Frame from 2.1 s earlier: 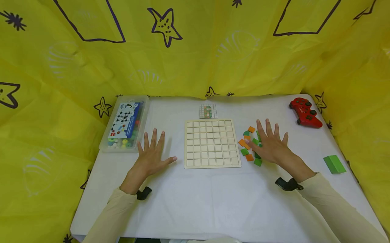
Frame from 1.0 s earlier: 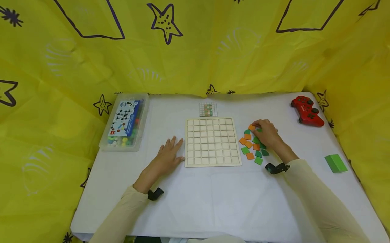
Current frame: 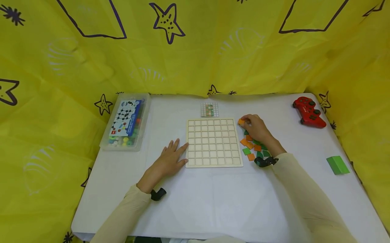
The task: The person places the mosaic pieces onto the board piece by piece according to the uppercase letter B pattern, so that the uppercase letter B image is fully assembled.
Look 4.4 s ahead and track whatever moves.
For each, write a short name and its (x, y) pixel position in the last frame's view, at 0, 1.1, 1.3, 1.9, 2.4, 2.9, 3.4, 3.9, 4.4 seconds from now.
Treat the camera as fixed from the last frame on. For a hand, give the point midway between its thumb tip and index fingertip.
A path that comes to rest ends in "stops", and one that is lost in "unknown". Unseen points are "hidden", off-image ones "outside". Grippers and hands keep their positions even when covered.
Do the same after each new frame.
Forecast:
orange square tile: (241, 122) (204, 128) stops
light green square tile: hidden (262, 132) (262, 132) (262, 132) (262, 132) (262, 132) (258, 128) (254, 124) (238, 121)
right hand: (244, 122) (207, 128) (207, 128) (216, 125) (258, 120) (268, 133) (262, 127) (257, 124) (241, 122)

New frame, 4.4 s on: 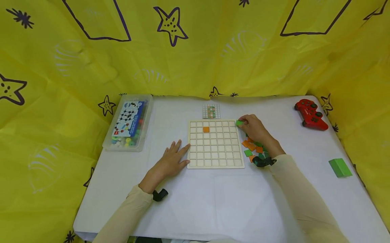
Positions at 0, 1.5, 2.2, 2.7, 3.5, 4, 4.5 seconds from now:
light green square tile: (239, 123) (213, 130) stops
dark green quarter-circle tile: (248, 134) (248, 134) (248, 134) (248, 131) (246, 127) (233, 127) (220, 129)
right hand: (242, 123) (217, 130) (250, 130) (254, 131) (250, 128) (236, 127) (223, 129)

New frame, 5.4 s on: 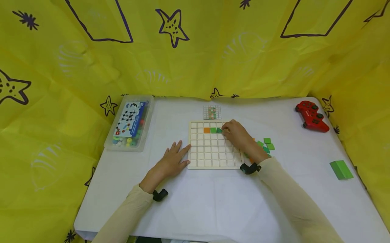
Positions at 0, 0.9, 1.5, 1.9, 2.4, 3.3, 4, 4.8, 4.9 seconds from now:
light green square tile: (267, 140) (265, 136) (253, 130) (238, 129) (212, 135) (207, 137) stops
orange square tile: (251, 140) (251, 140) (251, 140) (251, 140) (251, 140) (251, 140) (251, 140) (247, 132) (244, 131)
right hand: (226, 131) (269, 136) (256, 129) (241, 129) (215, 134) (212, 138) (255, 140) (250, 132) (247, 131)

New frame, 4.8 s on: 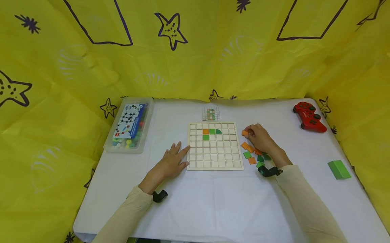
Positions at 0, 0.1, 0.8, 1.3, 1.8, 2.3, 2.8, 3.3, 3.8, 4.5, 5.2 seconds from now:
orange square tile: (245, 133) (242, 132) (222, 137) stops
orange square tile: (244, 146) (244, 146) (244, 146) (244, 146) (244, 146) (245, 145) (245, 138) (242, 133) (215, 142) (206, 143) (206, 144)
right hand: (248, 133) (246, 132) (224, 136) (223, 139) (245, 139) (249, 146) (248, 137) (244, 133) (218, 141) (209, 145) (244, 136)

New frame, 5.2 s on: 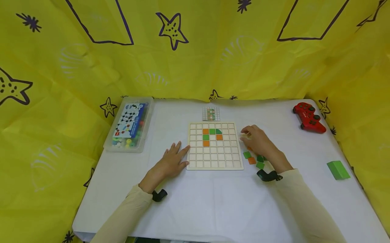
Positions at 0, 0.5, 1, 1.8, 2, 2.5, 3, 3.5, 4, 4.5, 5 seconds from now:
light green square tile: (257, 145) (257, 144) (255, 138) (243, 137) (233, 138) (216, 142) (213, 143) stops
right hand: (243, 136) (262, 145) (259, 139) (246, 136) (235, 138) (218, 143) (216, 145) (225, 144) (254, 149) (266, 150) (264, 143)

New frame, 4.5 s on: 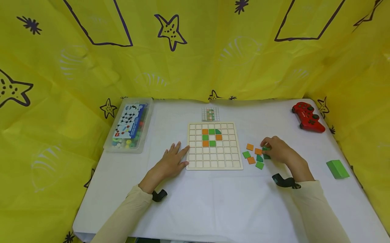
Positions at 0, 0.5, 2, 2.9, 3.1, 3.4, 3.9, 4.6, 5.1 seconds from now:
dark green quarter-circle tile: (265, 149) (264, 144) (226, 141) (219, 143) stops
light green square tile: (269, 147) (269, 147) (269, 147) (269, 147) (269, 147) (269, 147) (269, 145) (250, 136) (228, 138)
right hand: (266, 150) (263, 143) (228, 142) (222, 144) (223, 143) (242, 140) (273, 146) (254, 137) (231, 139)

